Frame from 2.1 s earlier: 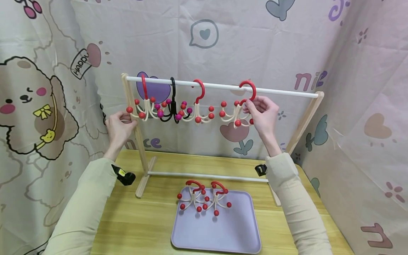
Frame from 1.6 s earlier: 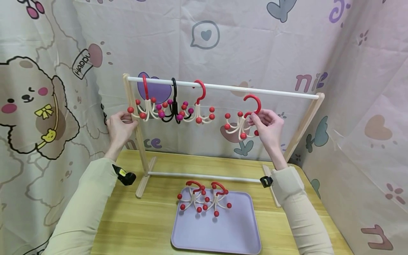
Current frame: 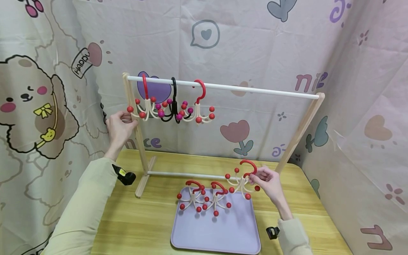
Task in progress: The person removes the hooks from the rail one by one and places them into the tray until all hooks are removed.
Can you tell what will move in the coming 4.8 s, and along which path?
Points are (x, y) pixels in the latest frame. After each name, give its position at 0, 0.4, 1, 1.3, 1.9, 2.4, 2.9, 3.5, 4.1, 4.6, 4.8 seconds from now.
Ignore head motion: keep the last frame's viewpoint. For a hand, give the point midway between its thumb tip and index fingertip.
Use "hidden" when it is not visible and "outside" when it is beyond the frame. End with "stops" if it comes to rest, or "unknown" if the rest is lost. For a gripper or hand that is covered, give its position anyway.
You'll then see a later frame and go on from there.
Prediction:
cream multi-prong hanger with red hook and balls: (243, 181) (244, 188) (244, 196) (244, 199) stops
right hand: (249, 177) (249, 186) (250, 194) (249, 198) (249, 200) (248, 200) (247, 201) (247, 200) (247, 201) (247, 198) (247, 196)

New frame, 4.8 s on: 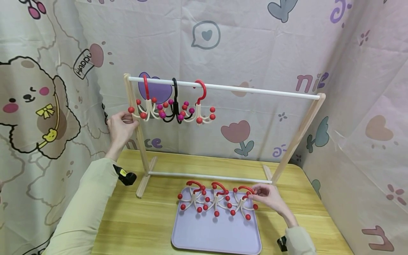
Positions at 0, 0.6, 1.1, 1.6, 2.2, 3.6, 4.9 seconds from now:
right hand: (248, 196) (245, 185) (243, 168) (241, 152) (232, 131) (205, 100) (198, 97)

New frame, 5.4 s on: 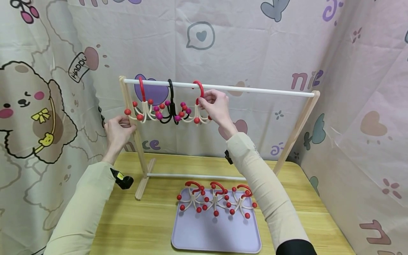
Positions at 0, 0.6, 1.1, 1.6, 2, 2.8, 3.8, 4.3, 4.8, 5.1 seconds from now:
cream multi-prong hanger with red hook and balls: (197, 108) (199, 106) (202, 103) (205, 106) (210, 118) (205, 152) (191, 199) (187, 216) (187, 223) (187, 223)
right hand: (196, 97) (198, 94) (203, 92) (208, 97) (214, 110) (209, 145) (194, 194) (189, 210) (189, 217) (188, 217)

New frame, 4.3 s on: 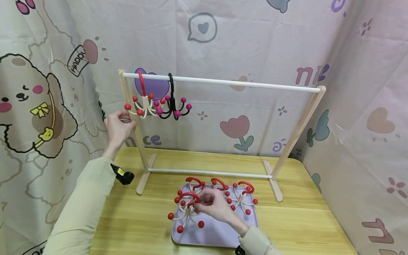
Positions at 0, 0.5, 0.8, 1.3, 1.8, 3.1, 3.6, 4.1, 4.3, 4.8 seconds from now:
right hand: (190, 207) (190, 214) (189, 214) (190, 214) (190, 214) (188, 214) (187, 207) (189, 196) (189, 189) (193, 162)

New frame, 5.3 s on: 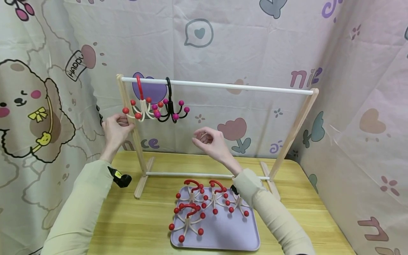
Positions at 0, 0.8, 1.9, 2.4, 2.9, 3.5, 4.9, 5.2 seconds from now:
black multi-prong hanger with magenta balls: (170, 105) (170, 105) (170, 105) (170, 105) (170, 105) (174, 104) (184, 111) (190, 122)
right hand: (189, 139) (180, 111) (167, 95) (166, 94) (165, 94) (169, 93) (185, 105) (192, 116)

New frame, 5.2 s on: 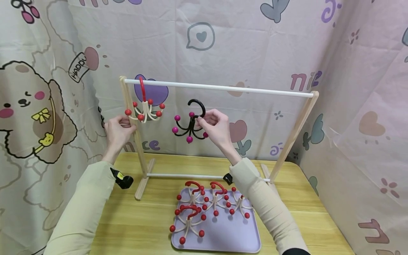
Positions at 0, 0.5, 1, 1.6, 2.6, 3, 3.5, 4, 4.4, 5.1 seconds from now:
black multi-prong hanger with magenta balls: (192, 123) (200, 146) (209, 169) (215, 188) (217, 216) (217, 219) (217, 220) stops
right hand: (194, 118) (204, 142) (214, 164) (222, 185) (224, 214) (223, 218) (222, 219) stops

